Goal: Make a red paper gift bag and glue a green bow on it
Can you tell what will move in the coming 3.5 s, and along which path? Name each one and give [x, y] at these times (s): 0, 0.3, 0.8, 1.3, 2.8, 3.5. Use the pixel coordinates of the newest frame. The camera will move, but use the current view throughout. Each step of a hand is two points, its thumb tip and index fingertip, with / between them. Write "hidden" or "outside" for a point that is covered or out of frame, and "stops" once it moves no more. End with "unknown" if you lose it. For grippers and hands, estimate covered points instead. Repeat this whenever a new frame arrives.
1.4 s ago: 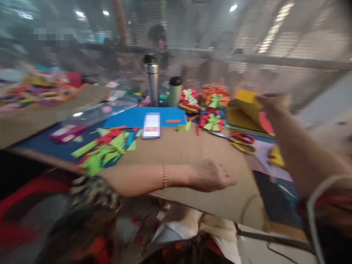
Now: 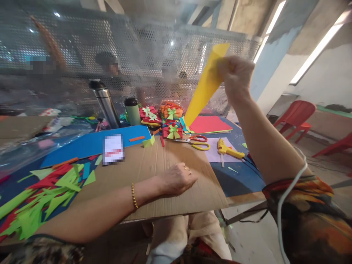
yellow paper sheet: hidden [190, 137] [180, 188] [186, 189] [181, 184] [183, 188]
left hand: [192, 179]/[188, 183] [201, 193]/[201, 192] [177, 255]/[176, 219] [155, 224]/[164, 218] [162, 204]/[170, 199] [155, 198]/[165, 196]

